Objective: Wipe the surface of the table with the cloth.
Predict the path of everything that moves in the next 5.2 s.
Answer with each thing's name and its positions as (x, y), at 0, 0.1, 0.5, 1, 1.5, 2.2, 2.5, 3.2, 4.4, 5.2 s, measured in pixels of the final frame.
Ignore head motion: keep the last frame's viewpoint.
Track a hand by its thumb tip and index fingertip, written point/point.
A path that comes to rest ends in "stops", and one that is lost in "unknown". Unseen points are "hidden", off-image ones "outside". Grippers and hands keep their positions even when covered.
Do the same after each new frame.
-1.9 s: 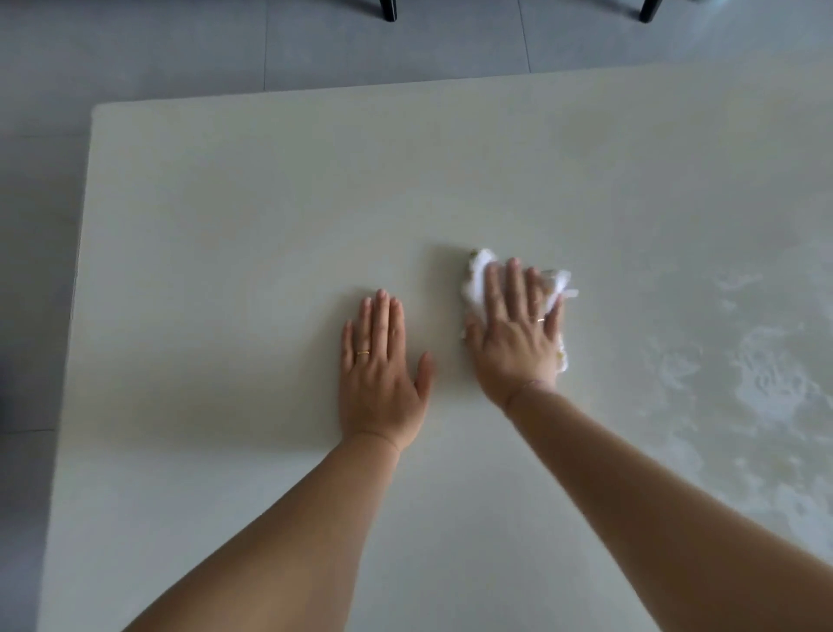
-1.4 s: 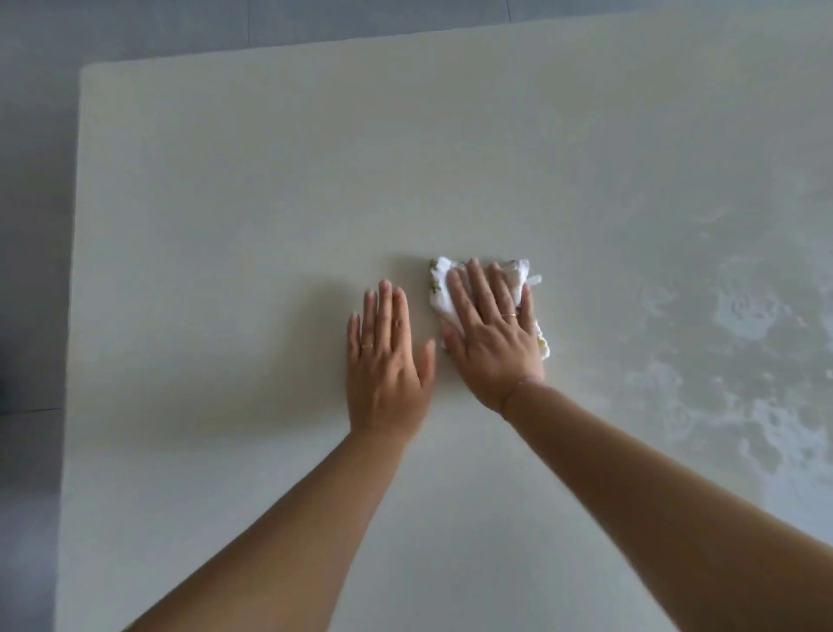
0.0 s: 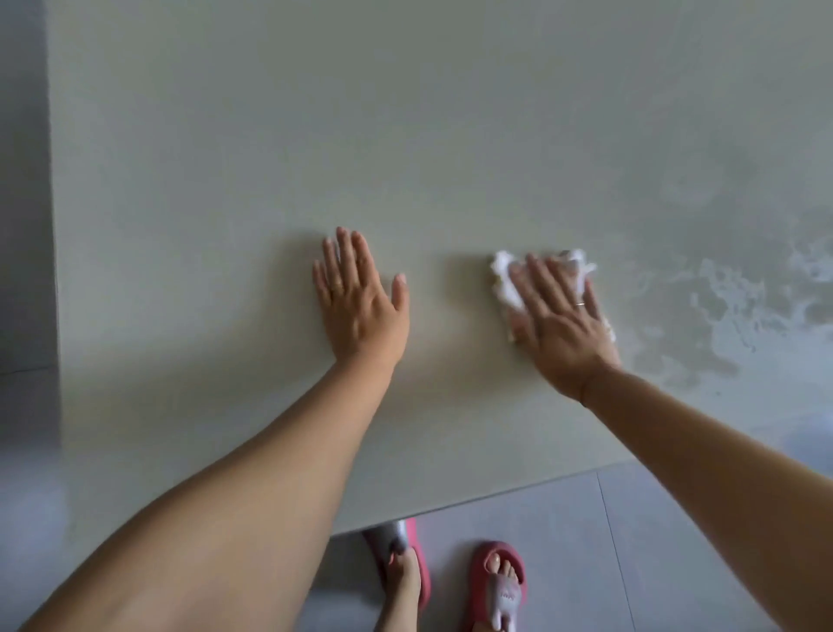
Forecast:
white patterned cloth: (551, 297) (564, 303) (558, 348) (538, 421) (549, 436) (661, 331) (646, 302) (583, 262) (555, 130) (550, 53)
left hand: (395, 279)/(355, 237) (412, 319)/(371, 278) (434, 379)/(400, 335) (437, 378)/(400, 334) (438, 378)/(399, 333) (516, 326)/(482, 282) (513, 329)/(481, 285) (516, 274)/(481, 234) (520, 183)/(484, 150) (509, 111)/(472, 82)
right hand: (515, 310)/(515, 264) (526, 306)/(547, 263) (522, 355)/(539, 309) (496, 445)/(503, 387) (517, 473)/(507, 414) (616, 336)/(642, 291) (608, 316)/(610, 268) (554, 289)/(544, 243) (526, 148)/(525, 103) (514, 68)/(523, 21)

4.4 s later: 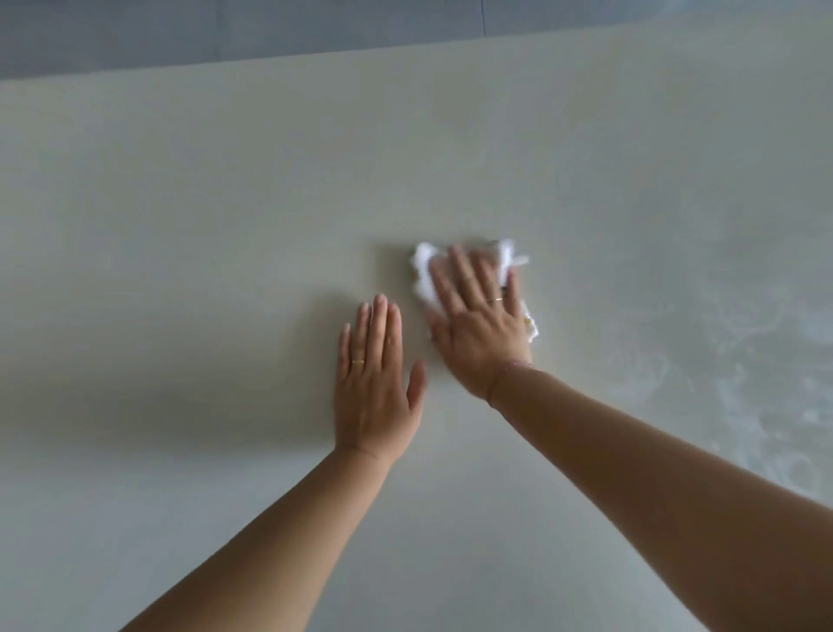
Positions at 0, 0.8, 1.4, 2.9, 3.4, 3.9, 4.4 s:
white patterned cloth: (474, 289) (485, 192) (454, 149) (530, 57) (561, 98) (551, 167) (543, 254)
left hand: (417, 356)/(388, 307) (424, 261)/(392, 220) (422, 258)/(395, 222) (405, 190)/(369, 156) (405, 190)/(367, 153) (403, 196)/(366, 151) (495, 348)/(459, 301)
right hand: (437, 308)/(443, 255) (443, 206)/(457, 155) (429, 171)/(421, 124) (490, 56)/(510, 20) (524, 97)/(548, 61) (510, 177)/(530, 129) (507, 270)/(515, 221)

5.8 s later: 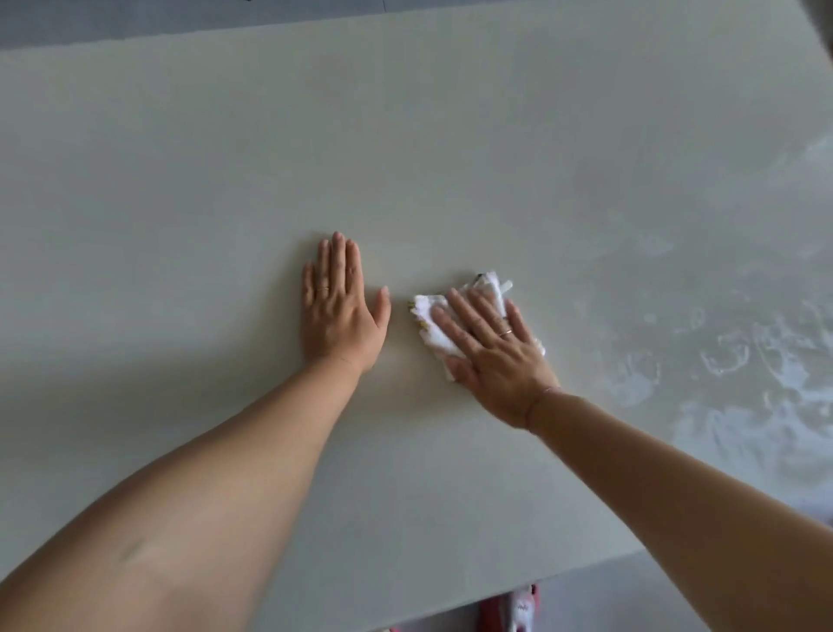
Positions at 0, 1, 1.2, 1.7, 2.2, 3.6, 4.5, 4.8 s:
white patterned cloth: (472, 326) (569, 435) (484, 513) (541, 529) (640, 527) (708, 451) (661, 352) (639, 330)
left hand: (379, 292)/(347, 244) (418, 406)/(383, 360) (415, 408)/(382, 359) (463, 482)/(434, 434) (539, 442)/(549, 436) (550, 399)/(520, 353) (548, 397)/(521, 354) (547, 347)/(519, 303)
right hand: (453, 351)/(443, 304) (537, 448)/(547, 392) (455, 560)/(438, 497) (509, 602)/(501, 514) (647, 516)/(612, 477) (663, 439)/(679, 390) (624, 337)/(637, 297) (602, 334)/(588, 294)

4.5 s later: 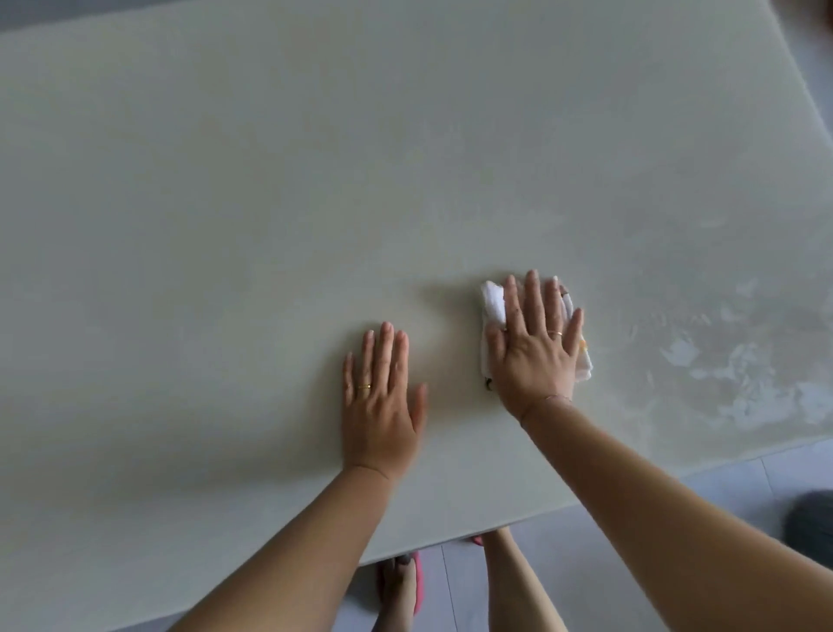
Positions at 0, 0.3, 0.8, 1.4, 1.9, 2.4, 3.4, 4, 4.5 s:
white patterned cloth: (534, 332) (514, 311) (528, 218) (436, 211) (429, 174) (452, 110) (421, 53) (379, 35) (396, 2)
left hand: (416, 380)/(397, 337) (411, 330)/(389, 287) (396, 262)/(368, 227) (396, 260)/(367, 232) (374, 183)/(344, 155) (370, 164)/(334, 136) (369, 167)/(336, 142) (377, 103)/(343, 73) (376, 109)/(343, 74)
right hand: (496, 319)/(515, 277) (476, 316)/(468, 275) (491, 215)/(498, 175) (398, 217)/(401, 175) (396, 186)/(381, 149) (422, 109)/(411, 73) (388, 48)/(398, 11) (349, 35)/(335, 2) outside

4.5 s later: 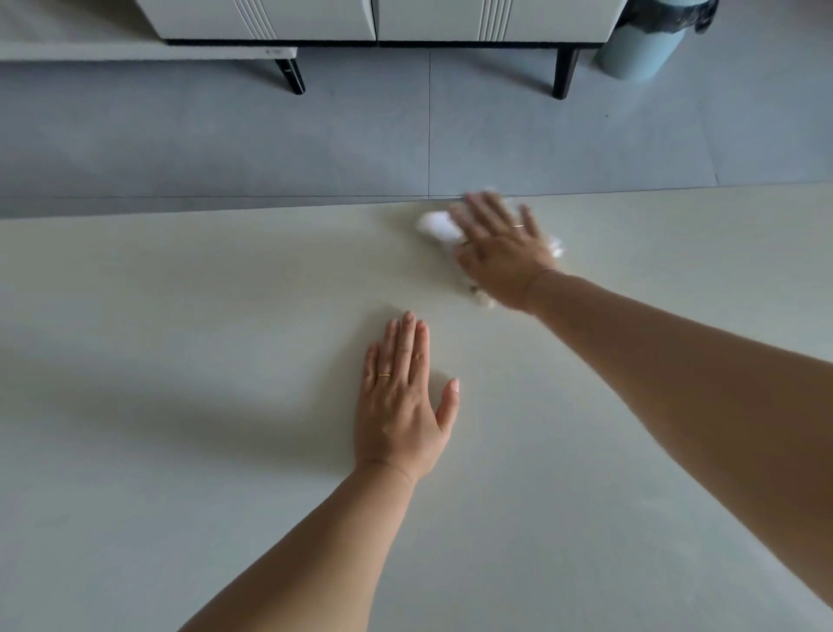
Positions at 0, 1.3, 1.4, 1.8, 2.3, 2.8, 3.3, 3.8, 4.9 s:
white patterned cloth: (492, 246) (660, 415) (674, 412) (710, 478) (702, 596) outside outside outside outside
left hand: (447, 380)/(415, 325) (487, 465)/(445, 408) (534, 541)/(489, 473) (533, 560)/(492, 490) (537, 563)/(495, 490) (538, 564)/(496, 491) (533, 554)/(497, 491) outside outside
right hand: (461, 238)/(456, 200) (620, 406)/(621, 353) (636, 400)/(652, 352) (670, 471)/(680, 416) (650, 575)/(683, 521) outside outside outside outside

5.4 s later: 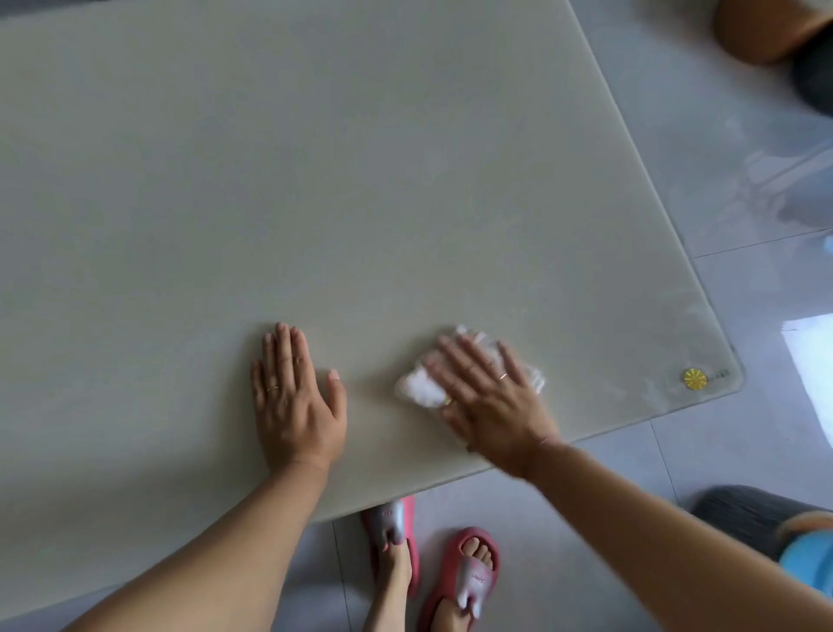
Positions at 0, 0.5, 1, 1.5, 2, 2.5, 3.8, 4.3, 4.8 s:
white patterned cloth: (474, 383) (516, 297) (496, 252) (439, 253) (429, 218) (413, 163) (391, 32) outside outside
left hand: (326, 372)/(291, 334) (327, 374)/(293, 337) (330, 376)/(295, 340) (336, 331)/(303, 299) (359, 230)/(333, 200) (361, 227)/(332, 199) (352, 105)/(322, 82) stops
right hand: (446, 401)/(435, 353) (480, 303)/(487, 261) (459, 248)/(483, 209) (402, 265)/(413, 220) (399, 232)/(393, 195) (392, 178)/(375, 145) (371, 39)/(358, 10) outside outside

